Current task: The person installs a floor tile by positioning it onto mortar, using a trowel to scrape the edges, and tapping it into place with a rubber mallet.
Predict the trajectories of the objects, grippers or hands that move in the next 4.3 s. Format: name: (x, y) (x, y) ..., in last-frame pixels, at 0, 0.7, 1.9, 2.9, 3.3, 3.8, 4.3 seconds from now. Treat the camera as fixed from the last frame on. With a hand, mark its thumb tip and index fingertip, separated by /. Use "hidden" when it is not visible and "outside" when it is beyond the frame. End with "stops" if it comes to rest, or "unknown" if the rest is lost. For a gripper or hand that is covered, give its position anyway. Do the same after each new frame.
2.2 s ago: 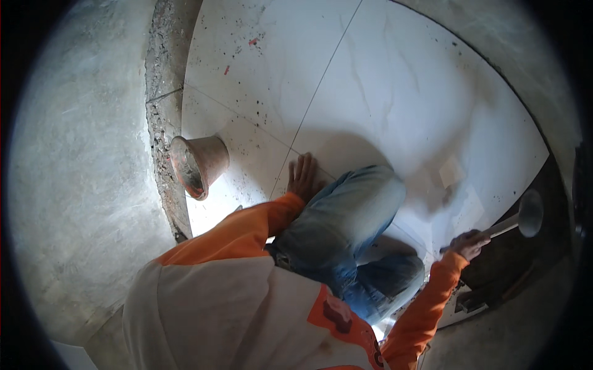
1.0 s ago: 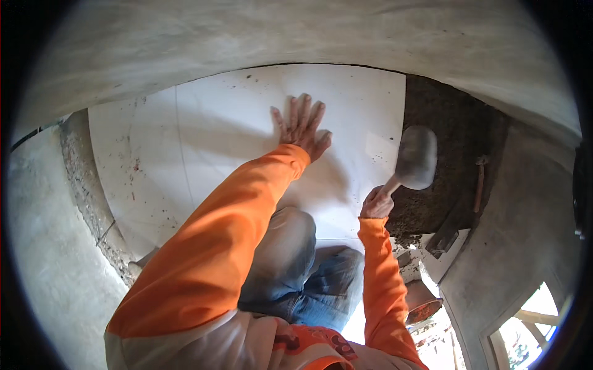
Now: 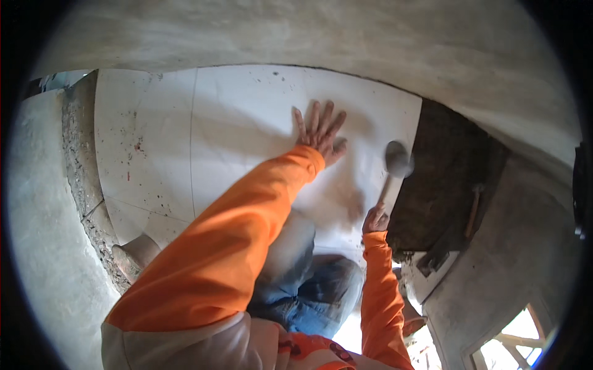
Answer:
rubber mallet with wooden handle: (392, 177) (352, 184) (331, 191) (323, 212) (346, 216) (364, 186) (408, 214)
right hand: (380, 203)/(376, 206) (346, 214)/(344, 221) (340, 237)/(345, 236) (340, 259)/(348, 255) (352, 237)/(351, 237) (363, 216)/(355, 219) (372, 257)/(358, 252)

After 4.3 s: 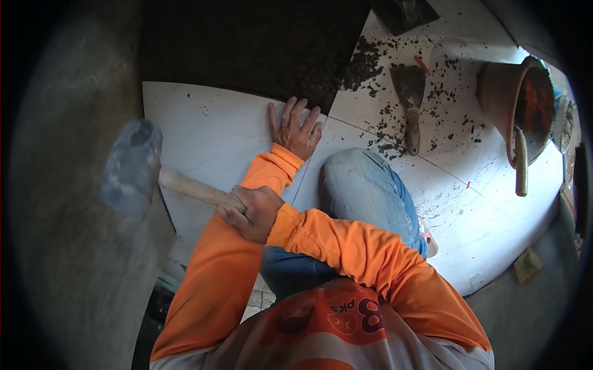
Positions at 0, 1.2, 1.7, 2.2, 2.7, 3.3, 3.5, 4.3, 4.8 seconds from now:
rubber mallet with wooden handle: (167, 179) (171, 145) (211, 147) (232, 116) (245, 126) (236, 129) (238, 130) (244, 121) (249, 115)
left hand: (318, 127)/(318, 111) (321, 165)/(323, 144) (298, 147)/(304, 124) (187, 192)/(176, 200) (189, 210)/(182, 217) (306, 237)/(291, 245) (306, 235)/(289, 243) (320, 228)/(297, 227) (274, 213)/(254, 211)
right hand: (222, 212)/(239, 206) (217, 201)/(243, 199) (230, 203)/(250, 200) (261, 151)/(286, 169) (271, 149)/(297, 166) (263, 149)/(290, 163) (264, 148)/(291, 162) (268, 144)/(287, 145) (270, 141)/(290, 133)

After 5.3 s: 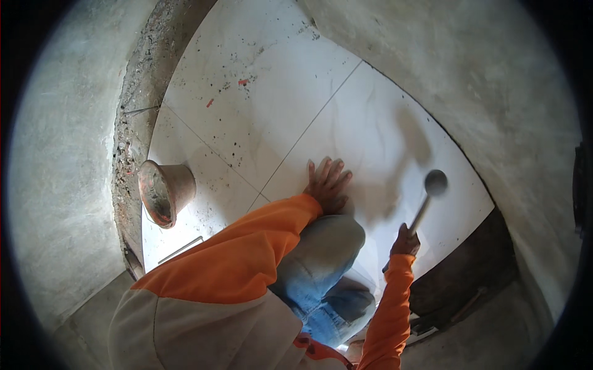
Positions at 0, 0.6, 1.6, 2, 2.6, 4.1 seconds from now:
rubber mallet with wooden handle: (426, 202) (428, 215) (439, 256) (424, 237) (446, 251) (384, 227)
left hand: (347, 199)/(349, 175) (391, 138)/(391, 107) (373, 115)/(356, 84) (387, 110)/(372, 81) (375, 113)/(359, 82) unknown
right hand: (409, 226)/(404, 237) (407, 216)/(404, 229) (411, 257)/(408, 262) (402, 254)/(400, 260) (414, 236)/(409, 242) (373, 249)/(372, 250)

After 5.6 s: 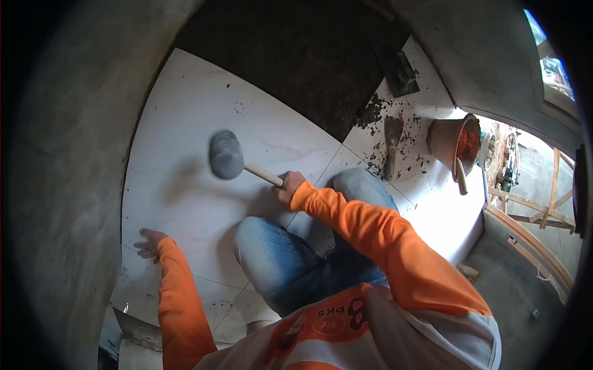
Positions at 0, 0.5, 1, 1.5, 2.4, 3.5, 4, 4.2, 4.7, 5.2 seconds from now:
rubber mallet with wooden handle: (246, 166) (225, 131) (224, 153) (162, 127) (188, 125) (244, 160) stops
flat scraper trowel: (392, 143) (392, 143) (392, 143) (392, 143) (392, 143) (203, 63) (272, 76) (313, 56) (384, 83) (382, 89)
left hand: (139, 234)/(134, 248) (185, 183)/(172, 201) (207, 175)/(186, 183) (195, 175)/(176, 186) (168, 137)/(145, 140) (164, 141)/(142, 145) (162, 140)/(139, 144) (159, 141)/(138, 144) (222, 194)/(206, 186) (322, 177)/(325, 154)
right hand: (262, 192)/(264, 192) (264, 175)/(268, 175) (273, 186)/(274, 185) (243, 160)/(245, 157) (243, 153)/(248, 153) (221, 88)/(218, 80) (292, 91)/(290, 92) (330, 72)/(325, 71) (378, 115)/(384, 102) (372, 155)/(369, 150)

